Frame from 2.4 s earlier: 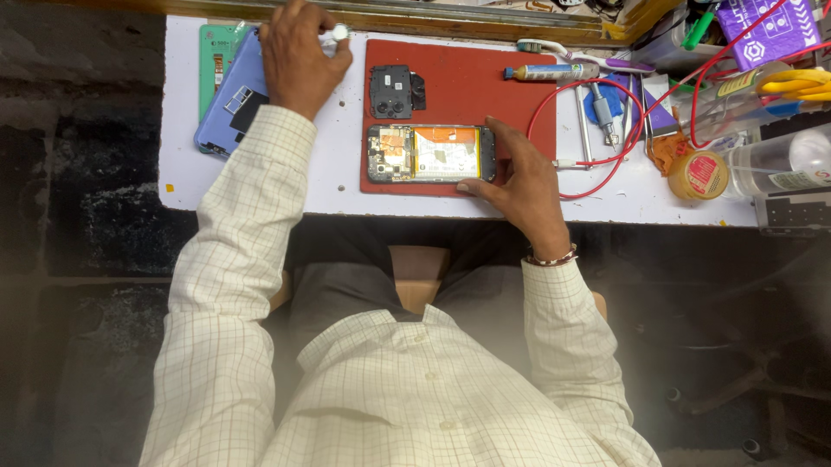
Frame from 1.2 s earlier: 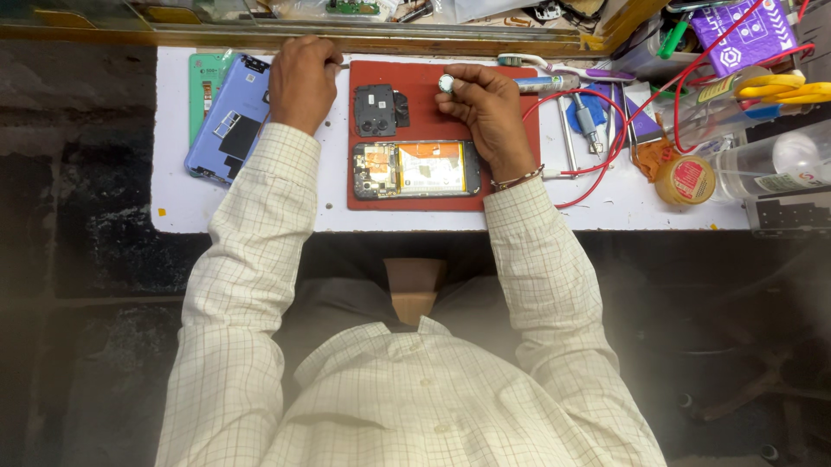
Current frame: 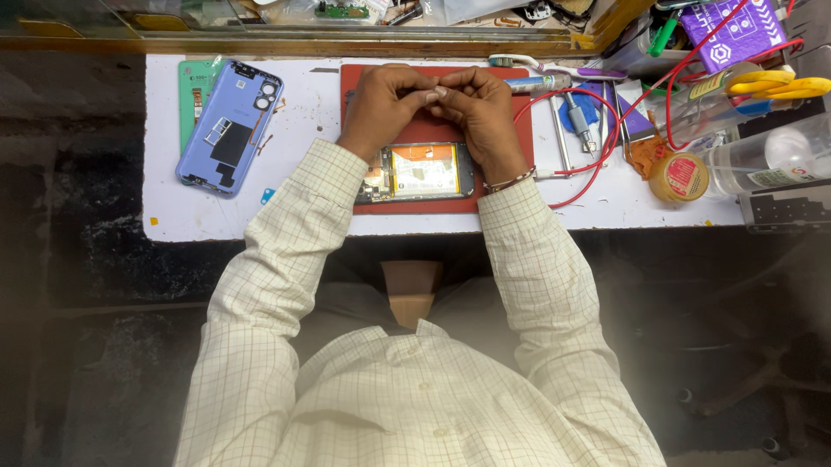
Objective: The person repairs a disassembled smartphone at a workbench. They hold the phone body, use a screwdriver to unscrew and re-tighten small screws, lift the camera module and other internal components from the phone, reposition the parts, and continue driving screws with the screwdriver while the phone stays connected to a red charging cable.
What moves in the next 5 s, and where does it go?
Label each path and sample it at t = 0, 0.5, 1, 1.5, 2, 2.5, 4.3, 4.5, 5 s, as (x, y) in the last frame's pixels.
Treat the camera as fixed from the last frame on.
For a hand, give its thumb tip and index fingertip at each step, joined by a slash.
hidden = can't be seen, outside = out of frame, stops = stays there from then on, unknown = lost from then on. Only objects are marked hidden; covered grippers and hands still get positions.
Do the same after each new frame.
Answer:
left hand: (438, 94)/(437, 81) (329, 63)/(321, 55) (323, 66)/(317, 63) (350, 78)/(343, 78) (335, 88)/(327, 75) (308, 138)/(306, 135) (334, 222)/(332, 208) (359, 217)/(355, 198) (359, 145)/(356, 128)
right hand: (440, 86)/(444, 79) (436, 92)/(435, 86) (439, 88)/(438, 81) (442, 74)/(443, 69) (447, 109)/(444, 102) (483, 152)/(479, 148) unknown

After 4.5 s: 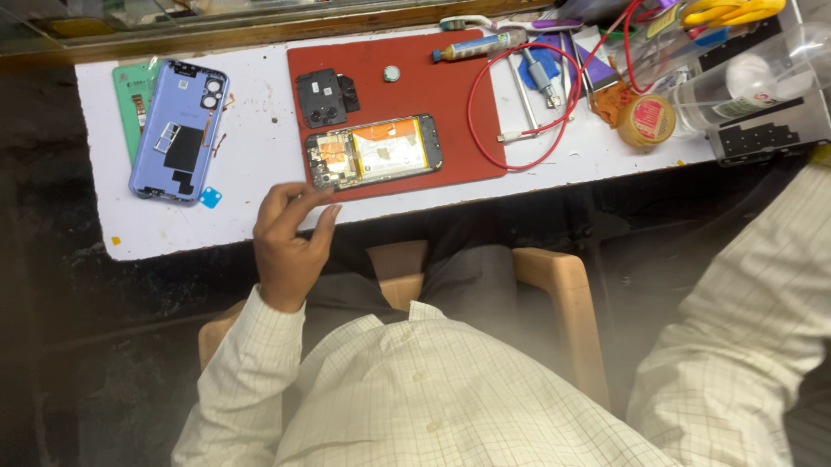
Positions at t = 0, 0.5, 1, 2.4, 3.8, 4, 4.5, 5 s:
small round silver magnet: (391, 74) (391, 74) (397, 79) (394, 78) (420, 70) stops
left hand: (334, 208)/(326, 190) (322, 135)/(316, 117) (388, 92)/(385, 52) (394, 64)/(382, 85) (383, 78)/(365, 87) (384, 84)/(363, 89) (362, 53)/(346, 72) (357, 50)/(339, 69)
right hand: (783, 66)/(778, 59) (452, 132)/(449, 115) (396, 78)/(400, 64) (399, 83)/(397, 62) (419, 67)/(425, 61) (423, 66)/(429, 60) (459, 33)/(459, 28) (533, 75)/(551, 64)

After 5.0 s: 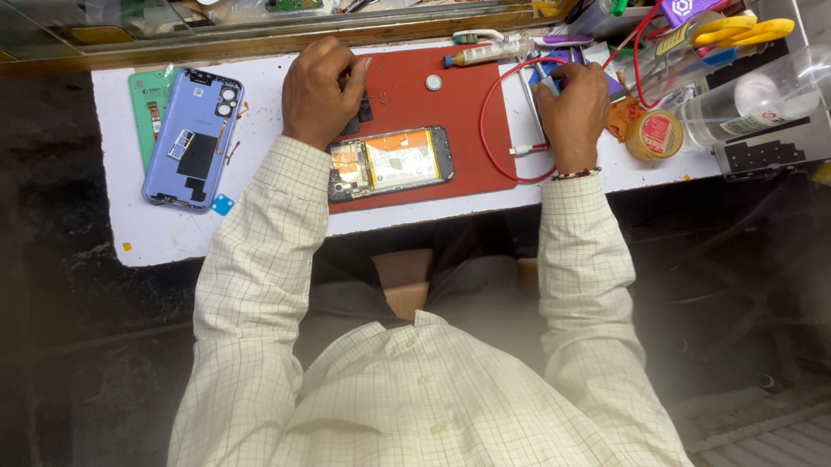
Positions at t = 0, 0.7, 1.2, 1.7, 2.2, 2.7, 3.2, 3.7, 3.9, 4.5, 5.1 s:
grey metal precision screwdriver: (549, 83) (548, 79) (551, 139) (524, 142) (522, 141) (521, 143) (518, 155) (496, 159) (495, 158) (506, 162) (514, 152)
left hand: (366, 60)/(348, 78) (353, 53)/(337, 71) (422, 119)/(403, 119) (428, 197)/(423, 190) (391, 94)/(376, 89) (399, 88)/(384, 91) (386, 168)/(373, 163) (438, 174)/(422, 170) (437, 173)/(422, 170) (446, 170)/(433, 160) (423, 187)/(412, 185)
right hand: (538, 86)/(556, 77) (563, 67)/(538, 57) (564, 132)/(543, 112) (525, 146)/(553, 106) (521, 145)/(554, 112) (519, 146)/(554, 113) (510, 161)/(551, 124) (488, 165)/(528, 130) (491, 164)/(526, 131) (504, 162)/(534, 142) (505, 157)/(534, 132)

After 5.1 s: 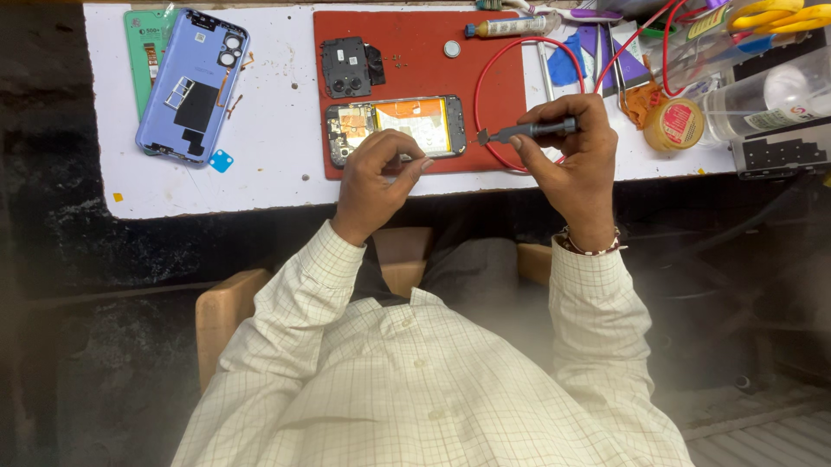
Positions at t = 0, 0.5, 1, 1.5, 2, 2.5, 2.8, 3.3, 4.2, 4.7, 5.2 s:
grey metal precision screwdriver: (527, 131) (520, 121) (512, 132) (509, 135) (499, 134) (484, 132) (483, 134) (484, 125) (492, 125) (502, 133) (525, 115)
left hand: (429, 162)/(418, 159) (428, 165)/(419, 164) (433, 169)/(422, 171) (432, 169)/(423, 173) (434, 169)/(425, 166) (458, 153)/(439, 120) (478, 143)/(469, 48) (443, 110)/(419, 25) (409, 63)/(397, 58) (406, 53)/(396, 54) (440, 100)/(428, 93)
right hand: (515, 137)/(549, 112) (504, 126)/(531, 103) (497, 141)/(520, 117) (492, 145)/(511, 119) (479, 144)/(493, 115) (468, 145)/(478, 91) (456, 143)/(475, 93) (456, 133)/(467, 88) (470, 132)/(486, 95) (479, 138)/(498, 104) (525, 113)/(555, 86)

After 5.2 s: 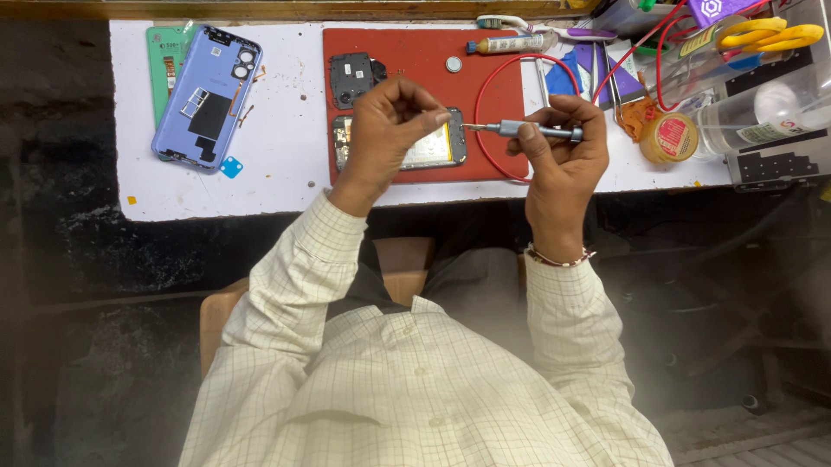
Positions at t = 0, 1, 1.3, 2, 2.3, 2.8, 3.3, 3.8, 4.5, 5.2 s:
grey metal precision screwdriver: (526, 128) (514, 126) (530, 107) (509, 88) (507, 87) (506, 85) (484, 88) (484, 79) (480, 77) (476, 76)
left hand: (443, 114)/(431, 107) (450, 121)/(438, 116) (459, 138)/(447, 128) (473, 189)/(459, 185) (474, 189)/(460, 185) (476, 189)/(462, 186) (474, 183)/(461, 179) (462, 137)/(448, 117) (445, 71)/outside (458, 76)/outside
right hand: (526, 127)/(555, 102) (509, 126)/(534, 106) (521, 109)/(551, 82) (490, 97)/(500, 61) (485, 99)/(495, 62) (482, 98)/(490, 61) (480, 105)/(474, 56) (466, 88)/(472, 44) (444, 75)/(465, 32) (451, 71)/(465, 30)

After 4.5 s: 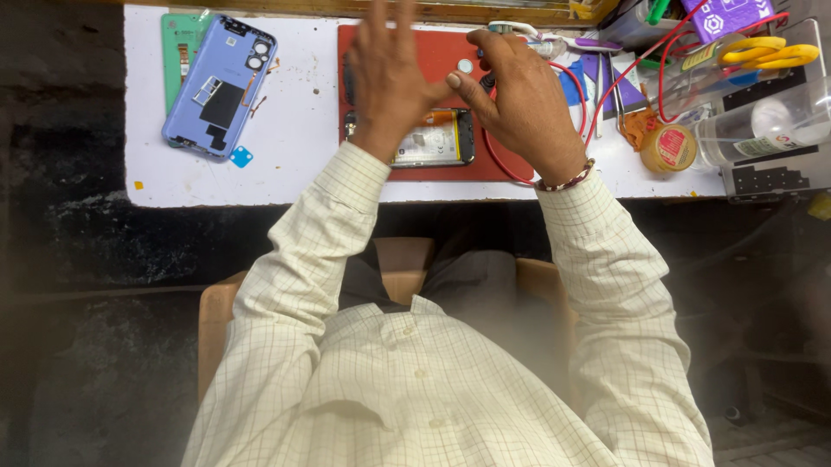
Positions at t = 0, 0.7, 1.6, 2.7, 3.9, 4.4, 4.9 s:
grey metal precision screwdriver: (486, 82) (482, 81) (490, 84) (528, 125) (512, 133) (521, 133) (517, 122)
left hand: (451, 75)/outside (463, 80)/outside (403, 73)/(394, 69) (426, 95)/(413, 89) (446, 117)/(433, 111) (448, 130)/(434, 114) (372, 176)/(351, 118)
right hand: (452, 78)/(474, 38) (459, 74)/(474, 35) (469, 89)/(484, 57) (522, 123)/(553, 93) (501, 138)/(532, 122) (514, 131)/(544, 110) (494, 128)/(512, 96)

